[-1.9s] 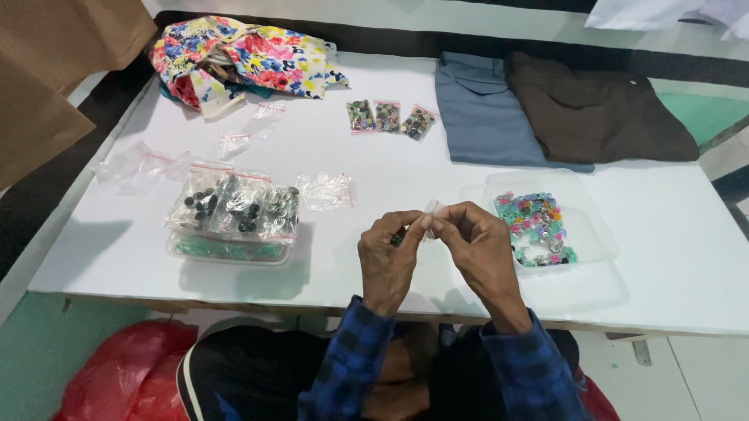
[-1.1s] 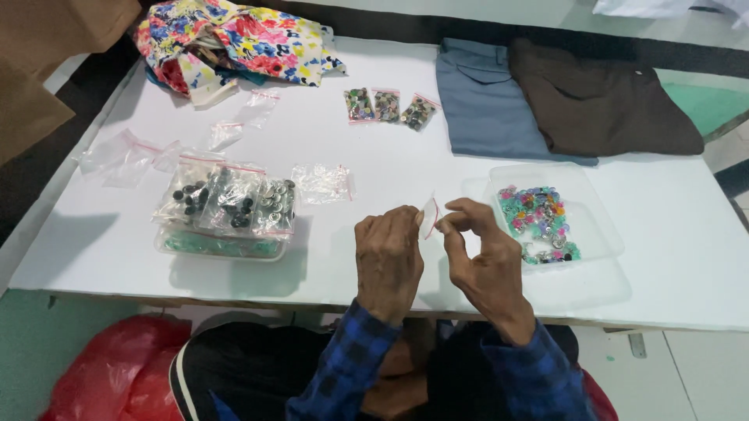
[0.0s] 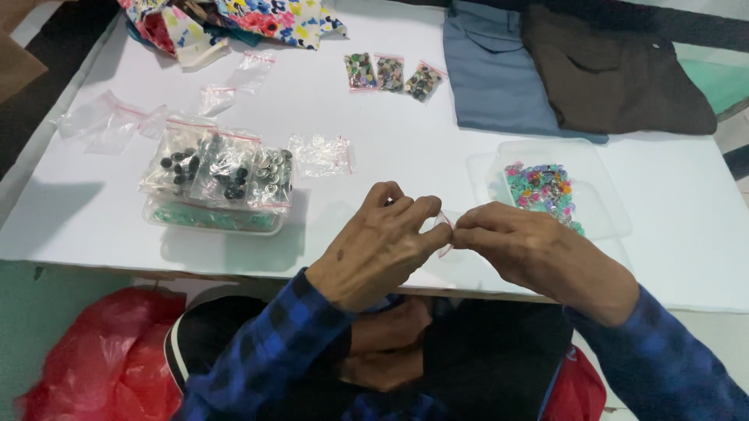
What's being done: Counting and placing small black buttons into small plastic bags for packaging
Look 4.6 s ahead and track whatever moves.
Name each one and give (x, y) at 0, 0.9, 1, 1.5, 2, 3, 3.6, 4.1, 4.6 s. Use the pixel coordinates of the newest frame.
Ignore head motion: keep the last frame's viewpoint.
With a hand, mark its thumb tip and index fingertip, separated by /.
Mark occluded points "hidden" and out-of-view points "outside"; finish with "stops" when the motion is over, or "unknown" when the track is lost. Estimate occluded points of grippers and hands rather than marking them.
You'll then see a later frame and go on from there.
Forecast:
small clear zip bag with red seal: (442, 235) (436, 264) (436, 262) (428, 253) (364, 234) (387, 218) (386, 220) (358, 221) (367, 220)
small black buttons: hidden (397, 216) (397, 216) (397, 216) (397, 216) (416, 212) (388, 208) (348, 233) (358, 231)
left hand: (429, 244)/(435, 236) (422, 274)/(422, 259) (420, 290)/(439, 268) (417, 252)/(410, 262) (359, 223)/(353, 222) (376, 224)/(372, 217) (379, 225)/(373, 217) (349, 213)/(346, 208) (357, 214)/(356, 213)
right hand: (472, 244)/(453, 245) (482, 271)/(450, 264) (478, 276)/(445, 264) (455, 267)/(440, 255) (417, 226)/(417, 217) (414, 218)/(409, 202) (396, 209)/(383, 198) (414, 213)/(401, 205) (412, 218)/(404, 213)

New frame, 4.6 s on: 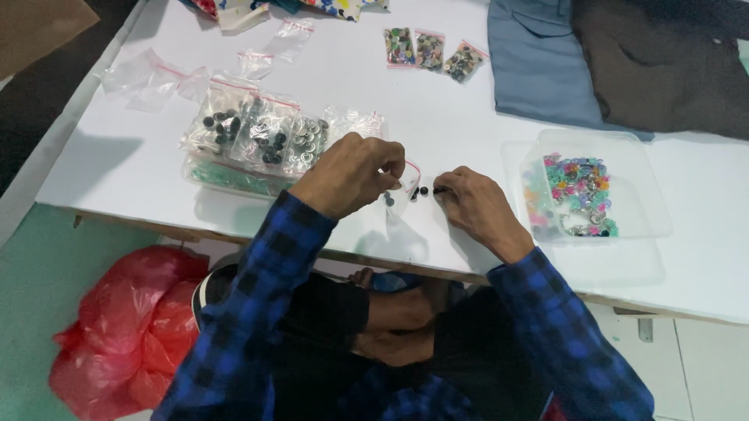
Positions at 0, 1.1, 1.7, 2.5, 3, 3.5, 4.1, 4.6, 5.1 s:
small clear zip bag with red seal: (400, 189) (389, 187) (394, 184) (400, 194) (398, 171) (399, 159) (403, 163) (407, 171) (402, 163)
small black buttons: (390, 200) (378, 198) (384, 196) (393, 199) (390, 185) (391, 175) (396, 179) (404, 181) (397, 180)
small black buttons: (439, 189) (377, 193) hidden hidden hidden hidden hidden hidden hidden
small black buttons: hidden (423, 191) (442, 187) (411, 173) hidden hidden hidden hidden hidden
small black buttons: hidden (416, 193) (416, 193) (416, 193) (416, 193) (407, 186) (435, 176) (417, 142) hidden
left hand: (391, 182)/(390, 181) (380, 180)/(375, 177) (384, 178)/(382, 175) (395, 175)/(394, 176) (385, 162)/(386, 160) (392, 157)/(390, 150) (397, 163)/(394, 154) (408, 168)/(412, 149) (408, 168)/(406, 147)
right hand: (442, 194)/(434, 188) (439, 180)/(429, 171) (443, 192)/(434, 187) (418, 172)/(409, 152) (415, 192)/(415, 177) (413, 195)/(407, 187) (436, 179)/(432, 169) (421, 153)/(417, 137) (413, 158)/(411, 123)

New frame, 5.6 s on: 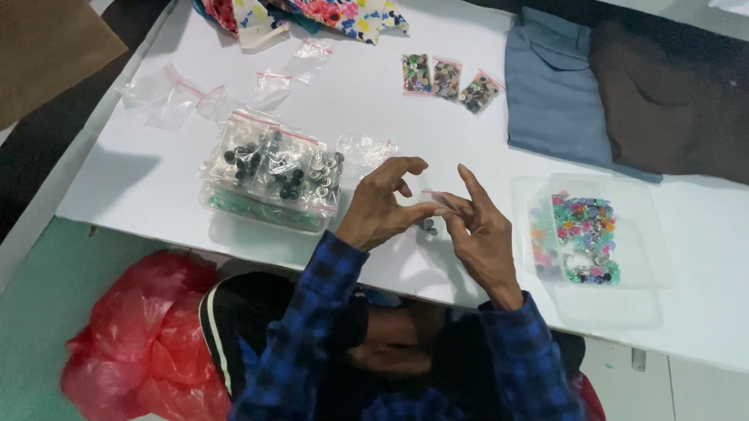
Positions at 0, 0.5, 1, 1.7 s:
small clear zip bag with red seal: (429, 214) (454, 226) (441, 194) (423, 188)
small black buttons: (428, 226) (455, 242) (454, 199) (437, 190)
left hand: (443, 209)/(424, 169) (463, 206)/(452, 206) (423, 183)/(415, 195) (401, 181)/(399, 191)
right hand: (443, 211)/(461, 165) (461, 210)/(452, 205) (458, 202)/(457, 187) (436, 197)/(450, 174)

